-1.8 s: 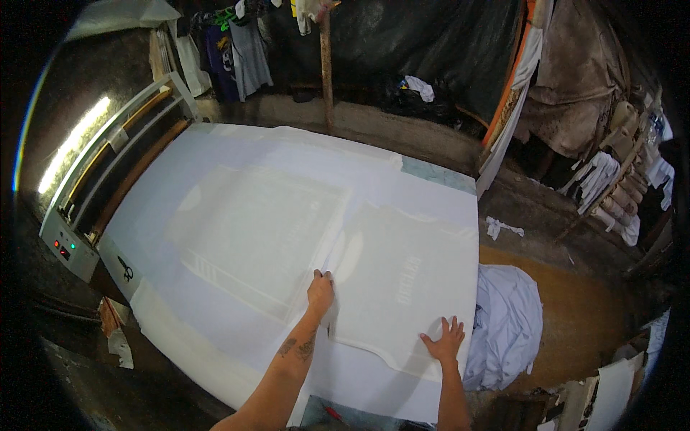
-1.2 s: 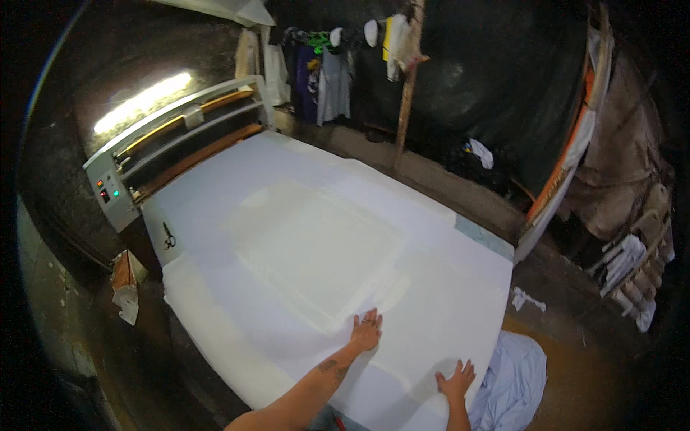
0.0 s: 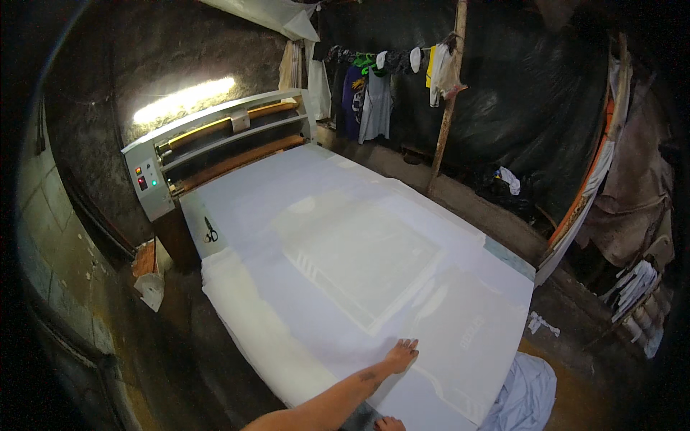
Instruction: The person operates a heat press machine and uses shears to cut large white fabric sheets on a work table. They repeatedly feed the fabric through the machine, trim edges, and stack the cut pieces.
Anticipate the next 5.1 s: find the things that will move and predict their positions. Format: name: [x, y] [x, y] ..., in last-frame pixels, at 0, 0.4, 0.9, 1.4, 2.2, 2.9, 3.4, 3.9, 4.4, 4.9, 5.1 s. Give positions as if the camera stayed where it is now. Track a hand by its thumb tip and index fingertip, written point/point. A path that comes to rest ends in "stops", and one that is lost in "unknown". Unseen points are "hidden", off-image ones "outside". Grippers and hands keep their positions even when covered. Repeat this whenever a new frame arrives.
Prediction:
shirt-shaped printed transfer sheet: [464, 336] [427, 302] stops
left hand: [404, 360]/[414, 351] [388, 367]/[394, 356] [270, 348]/[270, 341] [206, 371]/[208, 373] [161, 278]/[165, 281] [158, 192]/[156, 191] [157, 195]/[155, 193] [159, 194]/[156, 195] [149, 189]/[145, 192] stops
right hand: [375, 430]/[377, 424] [428, 390]/[440, 381] [430, 372]/[441, 370] [269, 331]/[275, 326] [216, 254]/[223, 250] [220, 247]/[228, 250] stops

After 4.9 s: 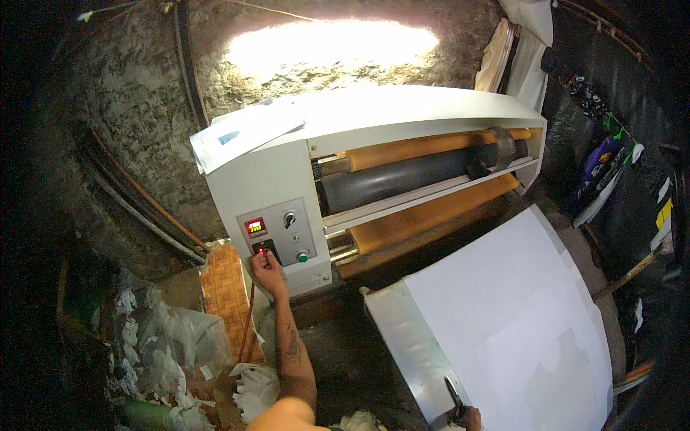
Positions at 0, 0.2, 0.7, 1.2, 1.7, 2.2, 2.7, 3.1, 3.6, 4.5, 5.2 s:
left hand: [269, 251]/[263, 253] [268, 252]/[263, 254] [263, 249]/[257, 251] [294, 262]/[283, 257] [423, 323]/[423, 307] [421, 319]/[426, 303] [424, 322]/[427, 307] [424, 323]/[428, 308] [424, 321]/[428, 306] stops
right hand: [451, 412]/[457, 411] [452, 411]/[457, 412] [449, 417]/[457, 415] [444, 412]/[448, 413] [439, 412]/[446, 410] [442, 417]/[447, 415] [443, 420]/[448, 418] [444, 423]/[446, 420] [441, 421]/[447, 418] [448, 417]/[452, 413] [434, 424]/[446, 409]

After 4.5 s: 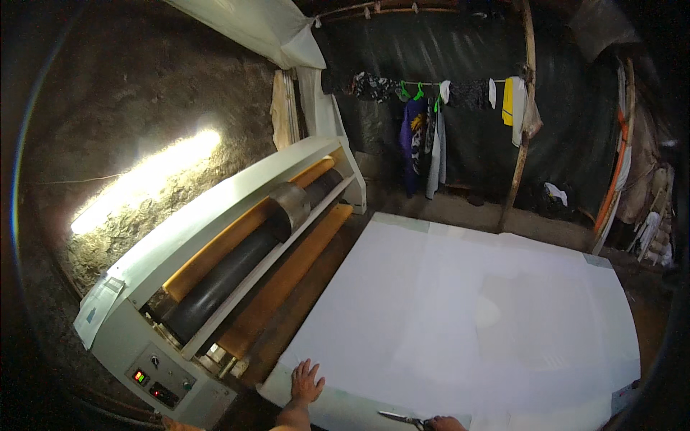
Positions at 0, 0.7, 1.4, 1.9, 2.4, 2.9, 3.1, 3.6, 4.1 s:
black-handled metal shears: [410, 420] hidden hidden hidden hidden hidden [392, 414] [389, 412] [414, 424]

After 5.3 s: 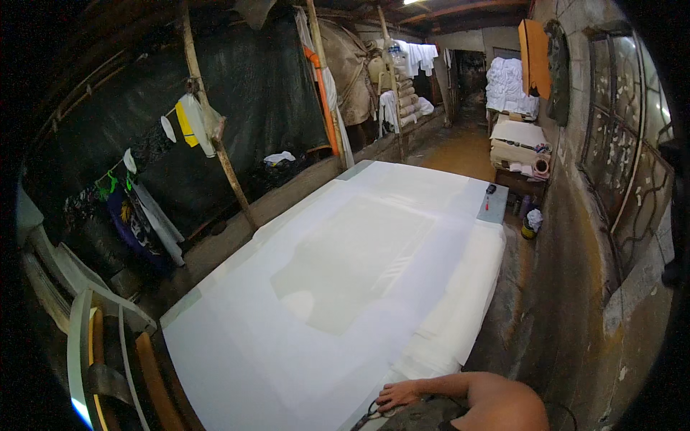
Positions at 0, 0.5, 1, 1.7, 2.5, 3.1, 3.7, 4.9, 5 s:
black-handled metal shears: [367, 417] [364, 422] outside outside hidden hidden hidden [348, 430] outside
right hand: [397, 412]/[378, 411] [395, 412]/[375, 412] outside outside outside outside outside [383, 417]/[370, 409] [384, 419]/[371, 410]

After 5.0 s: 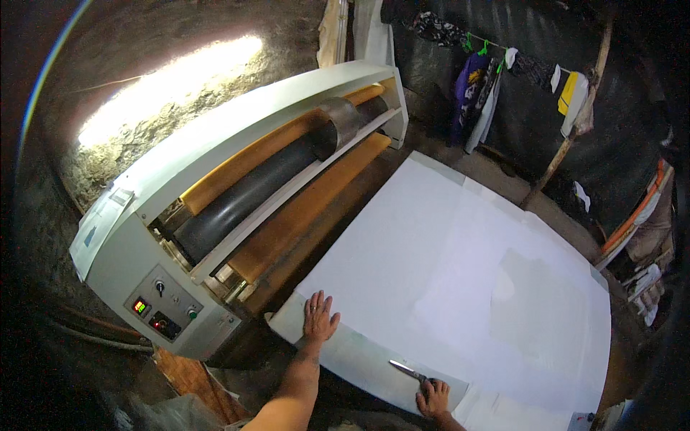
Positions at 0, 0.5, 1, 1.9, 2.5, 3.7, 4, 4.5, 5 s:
left hand: [338, 314]/[329, 297] [335, 315]/[327, 300] [333, 323]/[326, 309] [334, 322]/[325, 309] [334, 322]/[325, 310] [347, 421]/[360, 410] outside [350, 415]/[358, 406] [358, 336]/[355, 320]

